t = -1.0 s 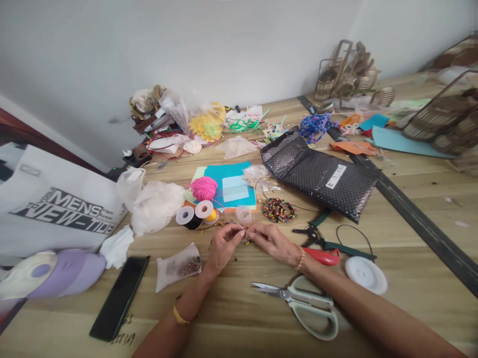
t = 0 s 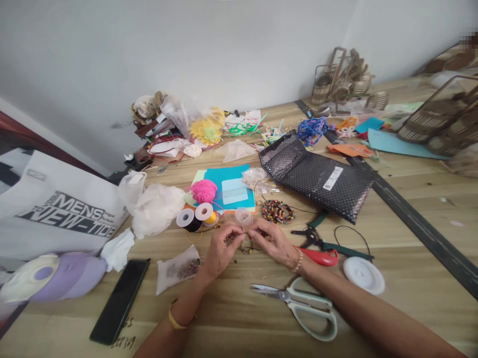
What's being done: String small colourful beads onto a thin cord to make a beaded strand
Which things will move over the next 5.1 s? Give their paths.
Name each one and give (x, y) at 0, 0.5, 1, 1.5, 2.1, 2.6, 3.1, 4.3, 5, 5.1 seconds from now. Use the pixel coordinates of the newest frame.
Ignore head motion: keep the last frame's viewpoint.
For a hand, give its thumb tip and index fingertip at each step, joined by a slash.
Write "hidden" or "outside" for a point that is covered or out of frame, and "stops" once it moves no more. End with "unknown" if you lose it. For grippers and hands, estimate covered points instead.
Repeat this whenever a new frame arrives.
multicoloured beaded strand: (243, 245) (249, 248) (253, 249) (250, 248) (249, 248) (248, 247) (251, 246) (243, 242) stops
left hand: (244, 235)/(243, 239) (244, 238)/(245, 243) (247, 242)/(250, 247) (246, 238)/(244, 243) (245, 237)/(244, 244) (246, 236)/(244, 240) (245, 238)/(247, 242) (239, 233)/(240, 236) stops
right hand: (249, 233)/(251, 240) (250, 238)/(251, 244) (251, 233)/(248, 237) (251, 236)/(243, 234) (250, 236)/(245, 237) (248, 240)/(245, 241) (253, 227)/(247, 225) (251, 234)/(252, 237) (247, 236)/(252, 242) (247, 236)/(253, 244)

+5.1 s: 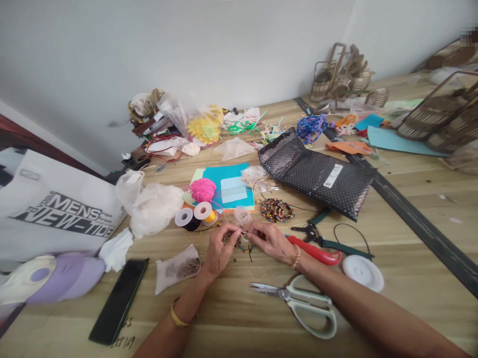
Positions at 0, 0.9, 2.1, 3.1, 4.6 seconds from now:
multicoloured beaded strand: (243, 243) (248, 248) (248, 245) (237, 248) (237, 250)
left hand: (239, 232)/(241, 235) (246, 236)/(243, 244) (251, 241)/(246, 226) (245, 232)/(243, 239) (248, 237)/(247, 244)

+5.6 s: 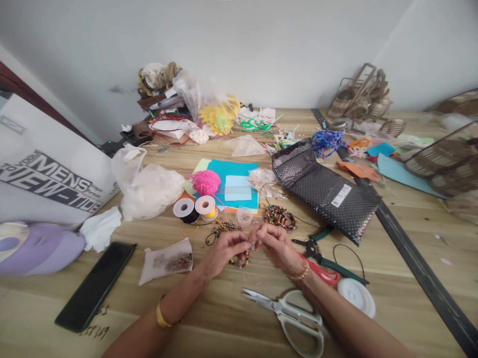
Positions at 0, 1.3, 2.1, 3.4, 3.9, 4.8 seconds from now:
left hand: (253, 246)/(251, 250) (244, 232)/(242, 237) (251, 254)/(245, 251) (246, 255)/(244, 254) (253, 252)/(249, 250) (250, 252)/(248, 256)
right hand: (260, 233)/(261, 246) (258, 231)/(259, 228) (249, 253)/(260, 258) (246, 255)/(259, 262) (254, 248)/(261, 255) (289, 314)/(275, 292)

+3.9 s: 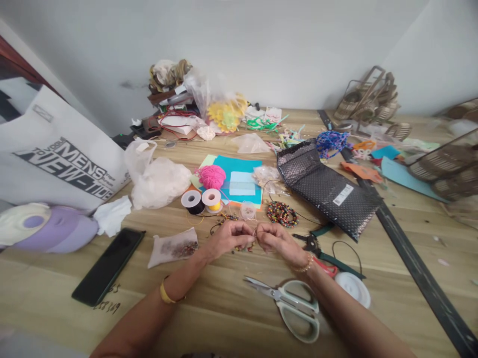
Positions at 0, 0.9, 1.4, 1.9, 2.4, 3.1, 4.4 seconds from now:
multicoloured beaded strand: (243, 245) (243, 250) (240, 248) (239, 247) (240, 249) (243, 256) (242, 255)
scissors with pale handles: (284, 301) (284, 304) (284, 304) (303, 297) (285, 284) (271, 275) (268, 271)
left hand: (256, 241)/(252, 240) (254, 240)/(251, 245) (250, 241)/(250, 243) (249, 238)/(248, 241) (250, 241)/(248, 244) (255, 249)/(254, 253) (255, 247)/(254, 251)
right hand: (257, 237)/(264, 245) (288, 299)/(275, 279) (296, 314)/(275, 292) (302, 310)/(292, 279) (275, 299)/(270, 267) (261, 289)/(260, 261) (261, 282)/(257, 257)

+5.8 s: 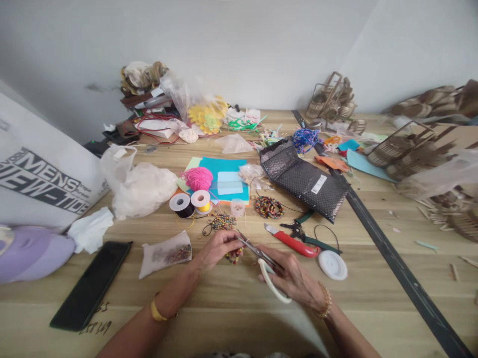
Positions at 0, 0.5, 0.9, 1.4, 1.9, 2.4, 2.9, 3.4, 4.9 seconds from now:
multicoloured beaded strand: (235, 252) (235, 251) (235, 251) (235, 243) (237, 239) (242, 244) (240, 242) (243, 243) (246, 247)
scissors with pale handles: (265, 262) (264, 261) (264, 262) (271, 254) (267, 260) (269, 264) stops
left hand: (246, 243)/(243, 249) (246, 243)/(244, 248) (247, 242)/(245, 248) (242, 236)/(241, 241) (238, 233)/(241, 232) (242, 241)/(244, 239) (243, 237)/(242, 237) (244, 237)/(243, 237) (245, 239)/(243, 242)
right hand: (260, 275)/(253, 250) (260, 274)/(252, 251) (260, 273)/(253, 251) (265, 262)/(262, 247) (270, 266)/(261, 247) (251, 250)/(248, 242) (243, 237)/(245, 246) (247, 234)/(247, 245) (248, 234)/(248, 240)

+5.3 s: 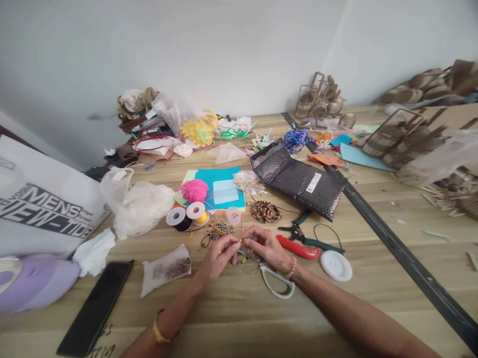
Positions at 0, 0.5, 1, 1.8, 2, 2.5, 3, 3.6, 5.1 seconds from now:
left hand: (240, 243)/(240, 251) (235, 237)/(236, 246) (232, 236)/(236, 245) (231, 237)/(238, 237) (229, 236)/(238, 241) (231, 236)/(237, 243) (237, 241)/(241, 252) (236, 242)/(241, 251) (230, 233)/(232, 241)

